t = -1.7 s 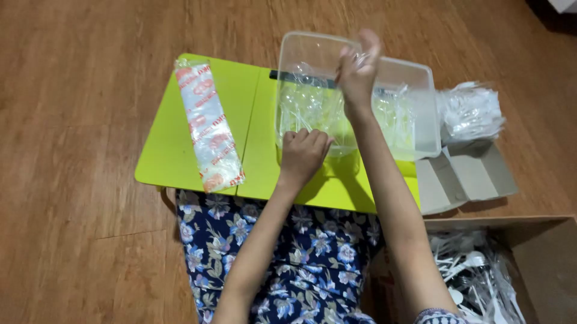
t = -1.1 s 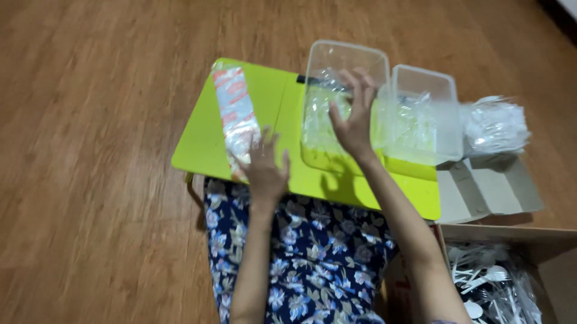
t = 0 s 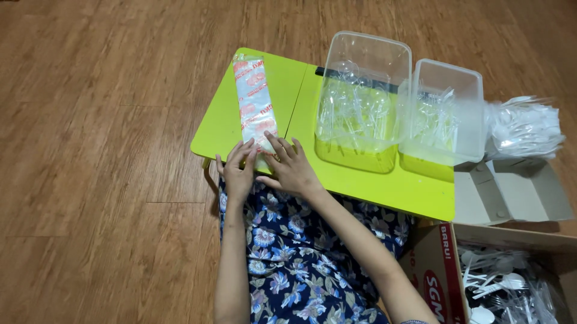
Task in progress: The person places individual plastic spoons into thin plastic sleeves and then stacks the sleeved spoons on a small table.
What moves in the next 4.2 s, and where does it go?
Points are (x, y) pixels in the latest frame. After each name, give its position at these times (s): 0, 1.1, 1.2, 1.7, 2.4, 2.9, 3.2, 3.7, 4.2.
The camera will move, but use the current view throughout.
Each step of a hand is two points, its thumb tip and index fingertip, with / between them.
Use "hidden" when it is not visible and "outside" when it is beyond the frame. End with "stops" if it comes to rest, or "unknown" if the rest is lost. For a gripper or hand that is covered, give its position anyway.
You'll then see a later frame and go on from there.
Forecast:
clear plastic sleeve: hidden (330, 229) (332, 220) (364, 192) (320, 207) (310, 181) (347, 194) (347, 189) (354, 196)
clear plastic sleeve: hidden hidden hidden hidden (421, 160) (409, 153) stops
left hand: (258, 150)/(260, 148) (281, 180)/(286, 162) (291, 178)/(301, 165) (301, 200)/(292, 154) (325, 185)/(327, 180) (318, 176)/(319, 171) (362, 167)/(361, 153) (351, 178)/(359, 168) (355, 166)/(359, 152)
right hand: (253, 177)/(261, 153) (328, 189)/(326, 188) (339, 179)/(337, 176) (384, 169)/(379, 170) (439, 156)/(438, 154) (416, 163)/(437, 158) (442, 113)/(447, 103) (411, 119)/(422, 114) (460, 95)/(460, 90)

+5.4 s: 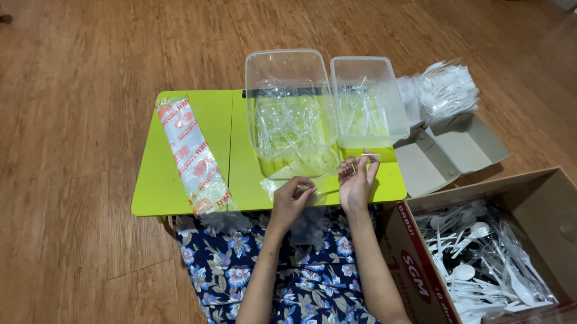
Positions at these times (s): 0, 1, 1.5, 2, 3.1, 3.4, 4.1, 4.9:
clear plastic fork: (353, 165) (357, 167) (347, 174) (320, 182) (312, 186) (310, 194) hidden hidden
left hand: (317, 190)/(314, 186) (315, 190)/(319, 190) (318, 194)/(320, 190) (316, 191)/(311, 179) (309, 184)/(308, 178) (305, 183)/(307, 177) (306, 181)/(314, 177) (306, 178)/(306, 174)
right hand: (368, 158)/(368, 152) (374, 158)/(372, 156) (365, 157)/(363, 154) (320, 174)/(320, 170) (313, 178)/(315, 174) (317, 176)/(317, 176) (294, 129)/(286, 110) (327, 108)/(320, 98)

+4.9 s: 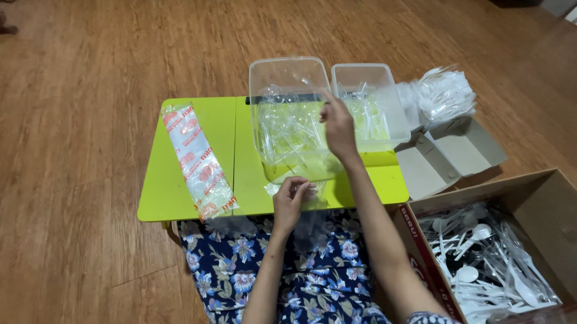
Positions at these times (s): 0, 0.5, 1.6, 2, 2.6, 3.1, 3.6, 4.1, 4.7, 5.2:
clear plastic sleeve: (312, 216) (307, 224) (307, 228) (308, 232) (304, 233) (301, 237) (304, 238) (301, 235) (312, 233) (308, 233)
clear plastic spoon: (311, 86) (357, 153) (336, 181) (333, 183) (330, 181) (340, 180) (327, 188) (326, 188) (320, 193) (331, 190)
left hand: (310, 184)/(309, 180) (313, 189)/(312, 188) (317, 194)/(311, 195) (318, 196)/(312, 191) (316, 194)/(311, 188) (321, 201)/(317, 191) (316, 195)/(310, 189) (320, 200)/(306, 183) (322, 201)/(314, 190) (323, 210)/(317, 189)
right hand: (330, 115)/(322, 105) (357, 166)/(348, 168) (316, 185)/(318, 180) (309, 189)/(312, 177) (315, 180)/(307, 176) (351, 164)/(377, 156) (317, 179)/(315, 166) (323, 175)/(330, 166) (317, 190)/(316, 182) (339, 187)/(338, 183)

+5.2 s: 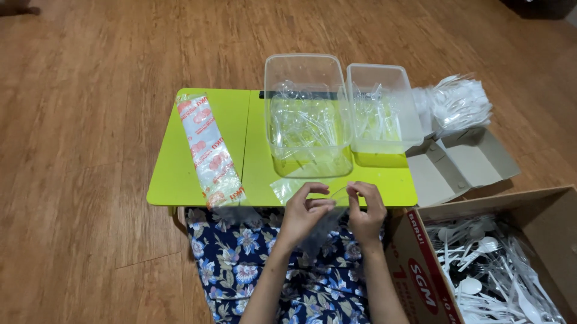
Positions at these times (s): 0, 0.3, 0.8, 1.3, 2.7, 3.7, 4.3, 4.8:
clear plastic sleeve: (315, 230) (313, 226) (309, 228) (310, 232) (296, 243) (299, 222) (270, 217) (287, 210)
clear plastic spoon: (341, 190) (334, 193) (328, 199) (329, 196) hidden hidden hidden hidden
left hand: (331, 209)/(327, 188) (329, 202)/(321, 186) (327, 202)/(319, 187) (316, 199)/(321, 188) (320, 207)/(321, 202) (289, 186)/(288, 176) (244, 184)/(233, 171) (267, 198)/(254, 175)
right hand: (349, 187)/(349, 183) (344, 191)/(343, 187) (332, 198)/(329, 195) (337, 197)/(337, 193) (321, 211)/(320, 212) (302, 229)/(303, 226) (297, 232)/(298, 235) (303, 230)/(305, 223)

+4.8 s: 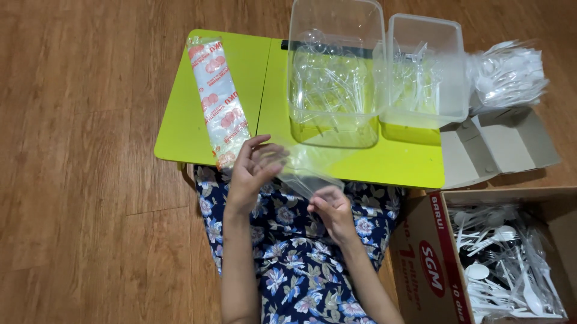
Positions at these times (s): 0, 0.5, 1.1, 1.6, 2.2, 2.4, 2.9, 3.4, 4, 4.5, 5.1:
clear plastic sleeve: (302, 178) (317, 188) (317, 181) (314, 186) (306, 187) (286, 149) (270, 77) (258, 72) stops
left hand: (283, 164)/(270, 137) (306, 164)/(300, 151) (306, 155)/(303, 147) (298, 149)/(295, 153) (300, 154)/(303, 145) (277, 110)/(282, 105) (284, 98)/(288, 96) (279, 116)/(274, 90) (273, 132)/(260, 99) (260, 143)/(245, 124) (263, 146)/(245, 123)
right hand: (315, 199)/(318, 192) (362, 200)/(328, 189) (328, 185)/(319, 188) (316, 200)/(325, 181) (322, 207)/(319, 197) (336, 196)/(324, 188) (342, 187)/(327, 183) (294, 187)/(290, 176) (256, 176)/(255, 175) (262, 170)/(258, 171) (254, 172)/(254, 174)

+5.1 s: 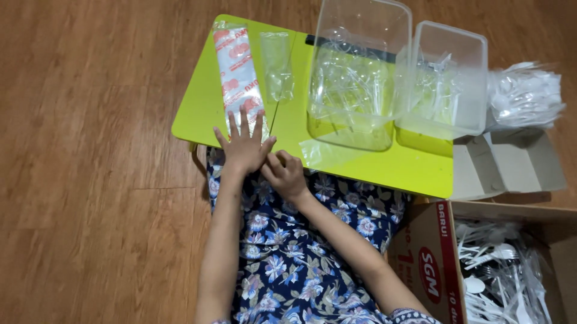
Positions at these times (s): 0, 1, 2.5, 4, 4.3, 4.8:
clear plastic sleeve: hidden (257, 221) (345, 161) (345, 167) stops
left hand: (276, 137)/(260, 113) (273, 142)/(260, 109) (333, 133)/(324, 135) (353, 158)/(353, 154) (349, 156)/(351, 149) (351, 158)/(354, 154)
right hand: (264, 161)/(264, 163) (275, 239)/(270, 242) (434, 86)/(448, 71) (397, 142)/(375, 140) (388, 138)/(367, 140) (388, 136)/(370, 138)

